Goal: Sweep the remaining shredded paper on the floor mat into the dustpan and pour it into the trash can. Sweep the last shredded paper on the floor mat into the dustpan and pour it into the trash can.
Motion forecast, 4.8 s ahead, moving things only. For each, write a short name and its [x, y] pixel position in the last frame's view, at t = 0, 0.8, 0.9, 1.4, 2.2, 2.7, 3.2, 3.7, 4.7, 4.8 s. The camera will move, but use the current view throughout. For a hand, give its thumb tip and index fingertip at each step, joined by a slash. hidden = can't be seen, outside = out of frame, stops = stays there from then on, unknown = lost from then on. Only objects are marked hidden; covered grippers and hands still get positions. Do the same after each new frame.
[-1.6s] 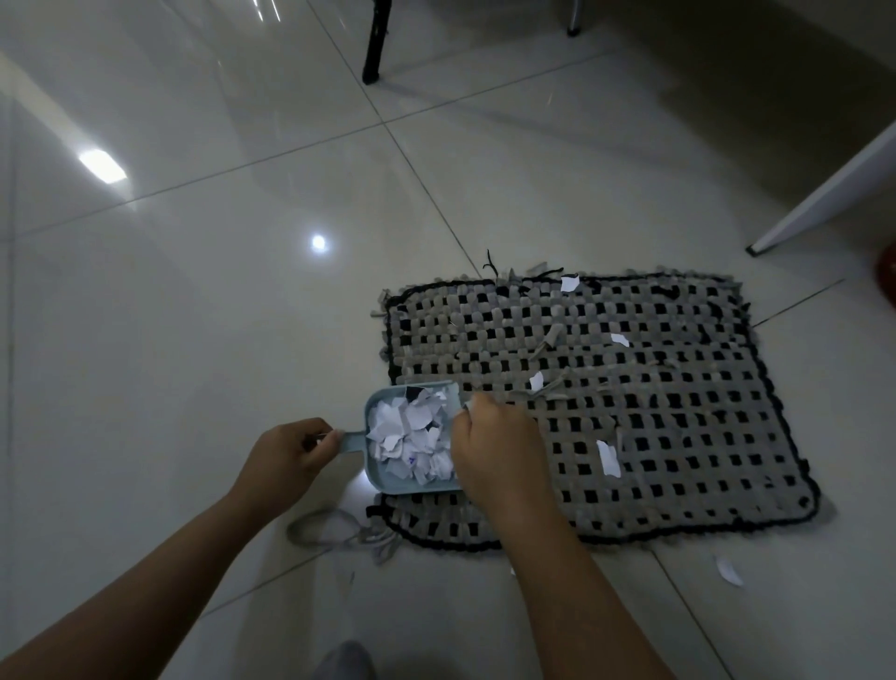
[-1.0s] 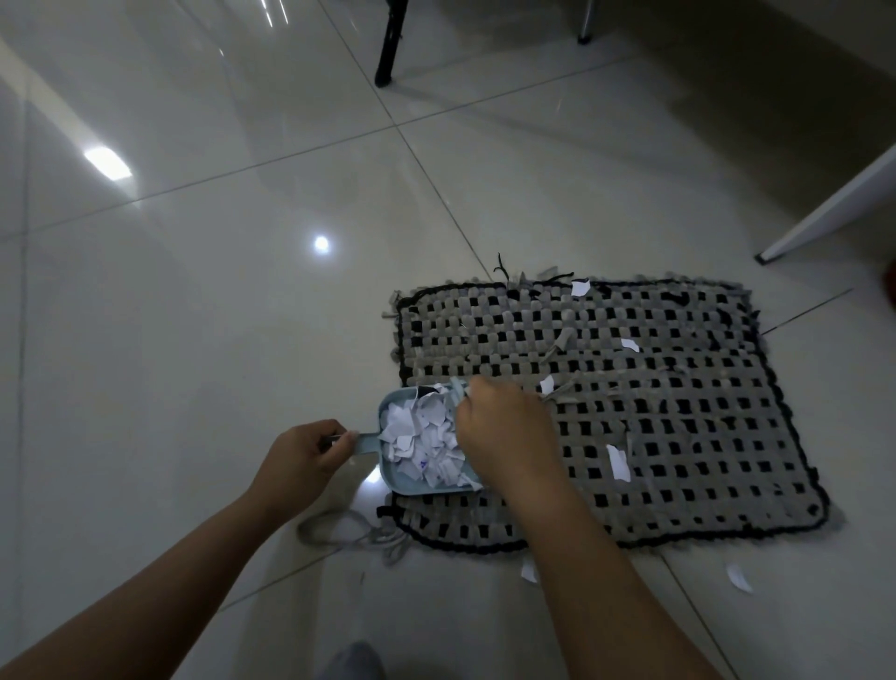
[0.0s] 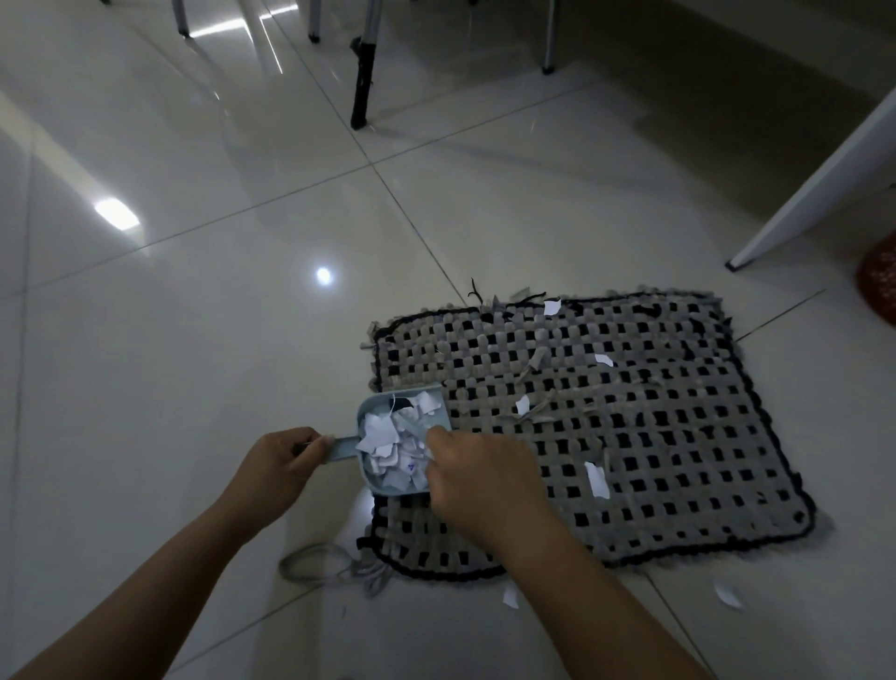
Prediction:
light blue dustpan: [400, 440] outside outside outside outside [737, 471] [651, 585] [654, 590] [616, 598] [607, 604]
small light blue hand brush: [413, 428] outside outside outside outside outside [802, 557] [767, 549] [733, 570] [722, 566]
pile of shredded white paper: [395, 442] outside outside outside outside stops
left hand: [331, 430]/[319, 466] outside outside outside outside [661, 462]/[660, 507] [576, 584]/[570, 622] [571, 601]/[585, 641] [538, 607]/[539, 657] [537, 619]/[526, 660]
right hand: [446, 473]/[453, 473] outside outside outside outside outside [817, 585]/[844, 619] [831, 557]/[810, 579] [784, 592]/[781, 623] [769, 597]/[771, 628]

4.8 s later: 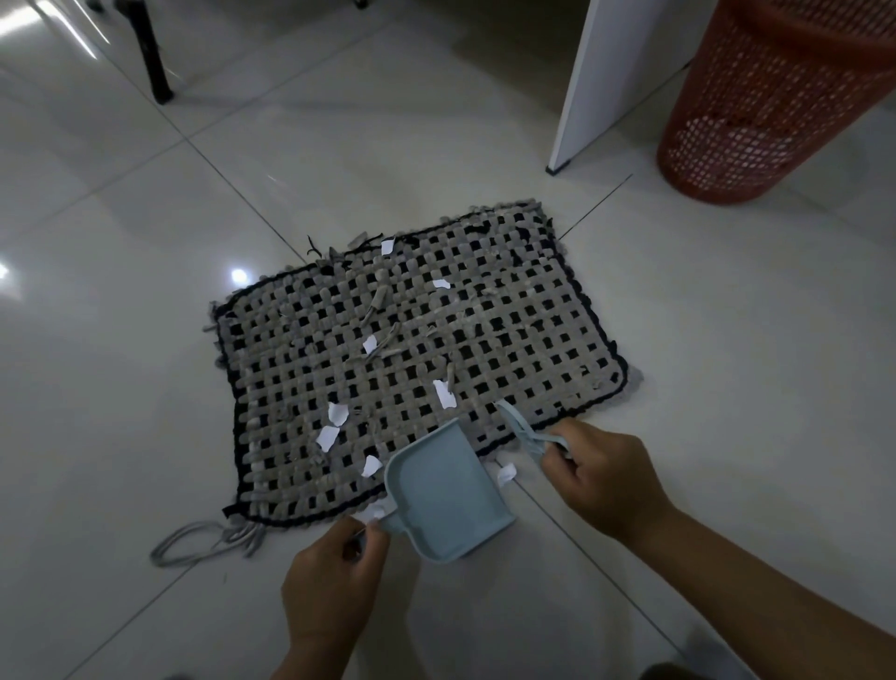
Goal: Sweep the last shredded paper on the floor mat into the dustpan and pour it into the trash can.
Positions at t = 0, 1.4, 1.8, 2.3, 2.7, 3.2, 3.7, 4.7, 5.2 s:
light blue dustpan: [445, 492] [426, 524] [403, 559] [404, 571] [365, 532] [340, 542] [346, 528] [387, 475] [387, 472]
small light blue hand brush: [524, 430] [470, 476] [494, 485] [456, 500] [448, 355] [343, 431] [411, 398] [429, 374] [443, 393]
small white paper scrap: [507, 474] [507, 474] [507, 474] [425, 550] [403, 503] [369, 508] [381, 490] [421, 446] [423, 442]
small white paper scrap: [371, 465] [371, 465] [371, 465] [371, 465] [362, 477] [352, 490] [357, 480] hidden hidden
left hand: [382, 523]/[373, 559] [359, 586]/[347, 577] [324, 624]/[309, 603] [336, 630]/[334, 619] [295, 613]/[305, 648] [288, 615]/[303, 647] [295, 598]/[308, 636] [340, 540]/[356, 565] [341, 533]/[354, 559]
right hand: [556, 443]/[565, 468] [513, 465]/[514, 493] [528, 482]/[536, 508] [500, 493]/[502, 513] [471, 354]/[485, 374] [354, 424]/[377, 439] [415, 373]/[433, 399] [421, 332]/[440, 343] [438, 355]/[458, 371]

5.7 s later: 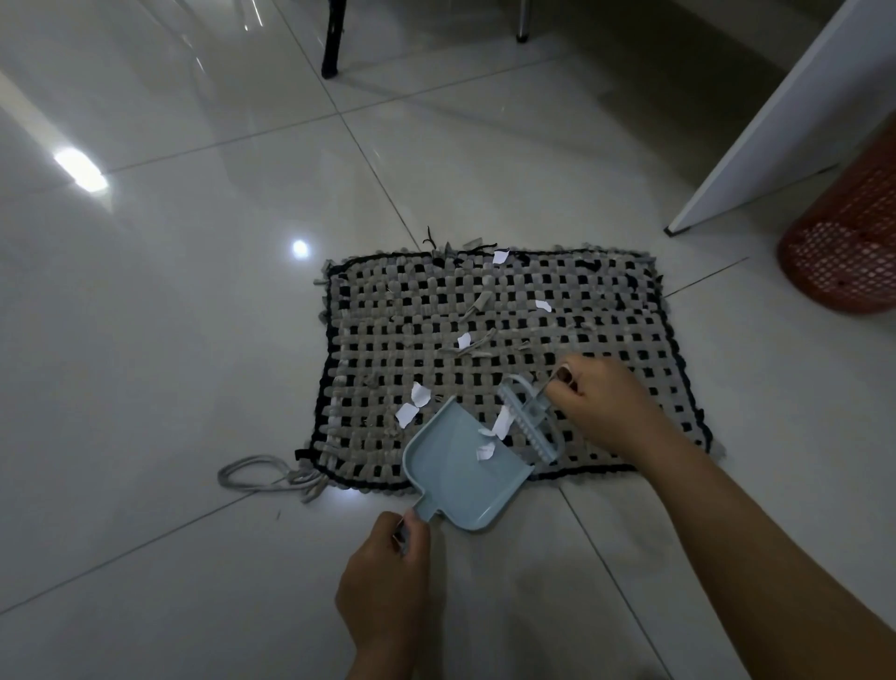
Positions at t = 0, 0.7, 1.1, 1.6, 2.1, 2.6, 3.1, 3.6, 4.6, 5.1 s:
light blue dustpan: [462, 467] [449, 471] [428, 457] [374, 477] [372, 483] [362, 542] [375, 577] [372, 525] [438, 377] [428, 386]
small light blue hand brush: [529, 416] [518, 423] [479, 379] [405, 420] [401, 415] [449, 472] [417, 554] [518, 374] [506, 303] [488, 318]
long white paper scrap: [503, 422] [487, 442] [449, 433] [396, 451] [394, 459] [370, 530] [382, 559] [377, 513] [439, 381] [432, 391]
small white paper scrap: [543, 304] [543, 304] [543, 304] [543, 304] [543, 304] [543, 304] [543, 304] [543, 304] [498, 352] [452, 390]
small white paper scrap: [484, 451] [470, 453] [447, 447] [388, 467] [386, 473] [362, 567] [374, 601] [373, 552] [451, 383] [442, 396]
small white paper scrap: hidden hidden hidden [429, 507] [429, 507] [429, 507] [406, 583] [413, 533] [477, 378] [468, 387]
small white paper scrap: [420, 395] [420, 395] [413, 407] [404, 424] [396, 440] [385, 525] [397, 554] [394, 509] [452, 376] hidden
small white paper scrap: [406, 415] [406, 415] [389, 436] [365, 464] [342, 493] [327, 540] [341, 574] [338, 521] [412, 378] [402, 386]
left hand: [410, 510]/[414, 540] [398, 515]/[398, 547] [363, 522]/[367, 536] [323, 536]/[331, 574] [317, 542]/[326, 578] [279, 625]/[284, 625] [306, 643]/[315, 660] [291, 600]/[298, 609] [384, 413]/[397, 433] [373, 422]/[383, 444]
right hand: [550, 382]/[570, 403] [519, 398]/[543, 417] [498, 348]/[512, 370] [397, 383]/[419, 390] [402, 403]/[430, 417] [452, 443]/[477, 453] [441, 529]/[464, 540] [553, 357]/[559, 380] [512, 277]/[516, 288] [495, 293]/[508, 308]

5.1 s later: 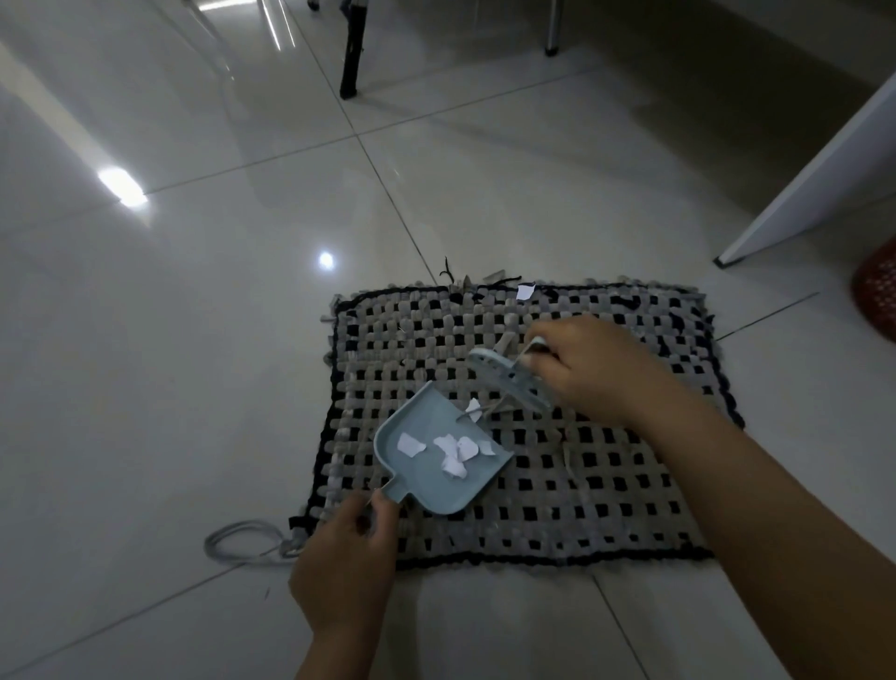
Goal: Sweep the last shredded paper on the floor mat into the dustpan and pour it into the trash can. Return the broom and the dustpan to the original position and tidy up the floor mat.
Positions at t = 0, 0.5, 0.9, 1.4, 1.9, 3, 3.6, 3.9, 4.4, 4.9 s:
light blue dustpan: [438, 450] [431, 463] [437, 432] [477, 342] [497, 319] outside outside [883, 251] [800, 353] [826, 362]
small light blue hand brush: [510, 379] [472, 429] [583, 314] [528, 282] [539, 301] outside outside outside [845, 351] [830, 362]
long white paper scrap: [445, 444] [429, 466] [440, 436] [487, 336] [512, 315] hidden hidden hidden hidden hidden
small white paper scrap: [525, 292] [525, 292] [525, 292] [524, 291] [529, 315] hidden hidden hidden hidden hidden
small white paper scrap: [468, 447] [451, 469] [462, 441] [504, 339] [528, 324] hidden hidden hidden hidden hidden
small white paper scrap: [473, 409] [443, 466] [453, 437] [497, 337] [520, 321] hidden hidden hidden hidden hidden
small white paper scrap: [454, 467] [438, 486] [447, 458] [496, 352] [517, 333] hidden hidden hidden hidden hidden
small white paper scrap: [486, 447] [462, 483] [473, 457] [512, 353] [537, 332] hidden hidden hidden hidden hidden
small white paper scrap: [410, 444] [399, 459] [407, 427] [458, 334] [483, 307] hidden hidden hidden hidden hidden
left hand: [374, 493]/[384, 522] [369, 513]/[376, 541] [364, 480]/[375, 526] [426, 363]/[436, 398] [449, 348]/[457, 388] outside outside outside [784, 396]/[817, 416] [796, 397]/[823, 415]
right hand: [518, 349]/[533, 367] [484, 406]/[497, 421] [610, 289]/[616, 302] [552, 276]/[549, 278] [581, 291]/[578, 303] outside outside outside [839, 417]/[864, 374] [825, 387]/[835, 353]

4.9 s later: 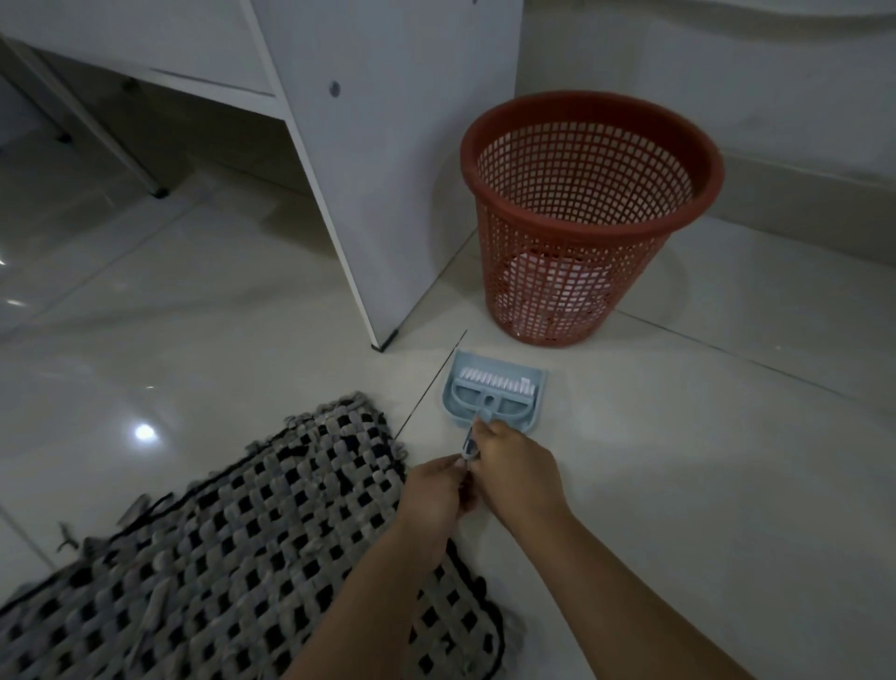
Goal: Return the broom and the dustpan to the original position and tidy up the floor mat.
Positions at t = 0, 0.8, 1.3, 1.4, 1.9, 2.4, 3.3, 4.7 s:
grey and black woven floor mat: [252, 575] [252, 575] [252, 575] [252, 575] [252, 575] [146, 632] [101, 489] [115, 379]
left hand: [462, 466]/[486, 474] [467, 460]/[477, 456] [463, 454]/[479, 447] [463, 455]/[474, 449] [347, 528]/[327, 494] [282, 560]/[187, 558] [162, 510]/[138, 438] [120, 415]/[87, 375]
right hand: [475, 445]/[474, 402] [485, 433]/[483, 403] [486, 426]/[485, 405] [485, 428]/[486, 406] [409, 495]/[401, 472] [264, 588]/[284, 493] [127, 518]/[217, 428] [87, 482]/[173, 424]

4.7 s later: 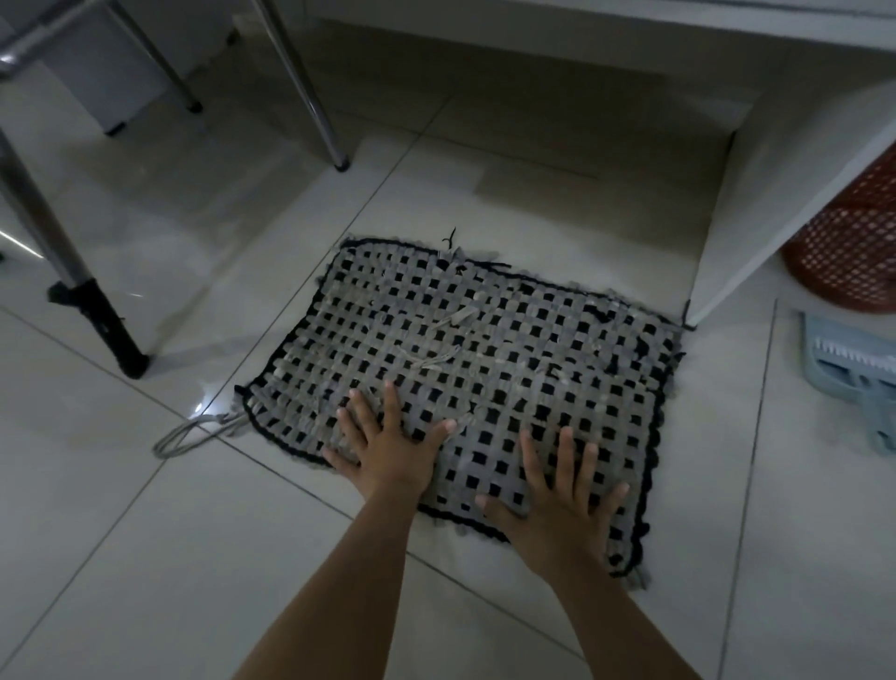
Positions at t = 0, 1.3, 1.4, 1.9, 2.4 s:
grey and black woven floor mat: [469, 386] [482, 404] stops
left hand: [455, 421]/[388, 379] [456, 450]/[401, 394] [456, 451]/[401, 395] [448, 442]/[402, 393] [448, 470]/[428, 410]
right hand: [472, 497]/[525, 428] [479, 518]/[530, 447] [479, 519]/[531, 448] [484, 502]/[529, 441] [543, 507]/[544, 452]

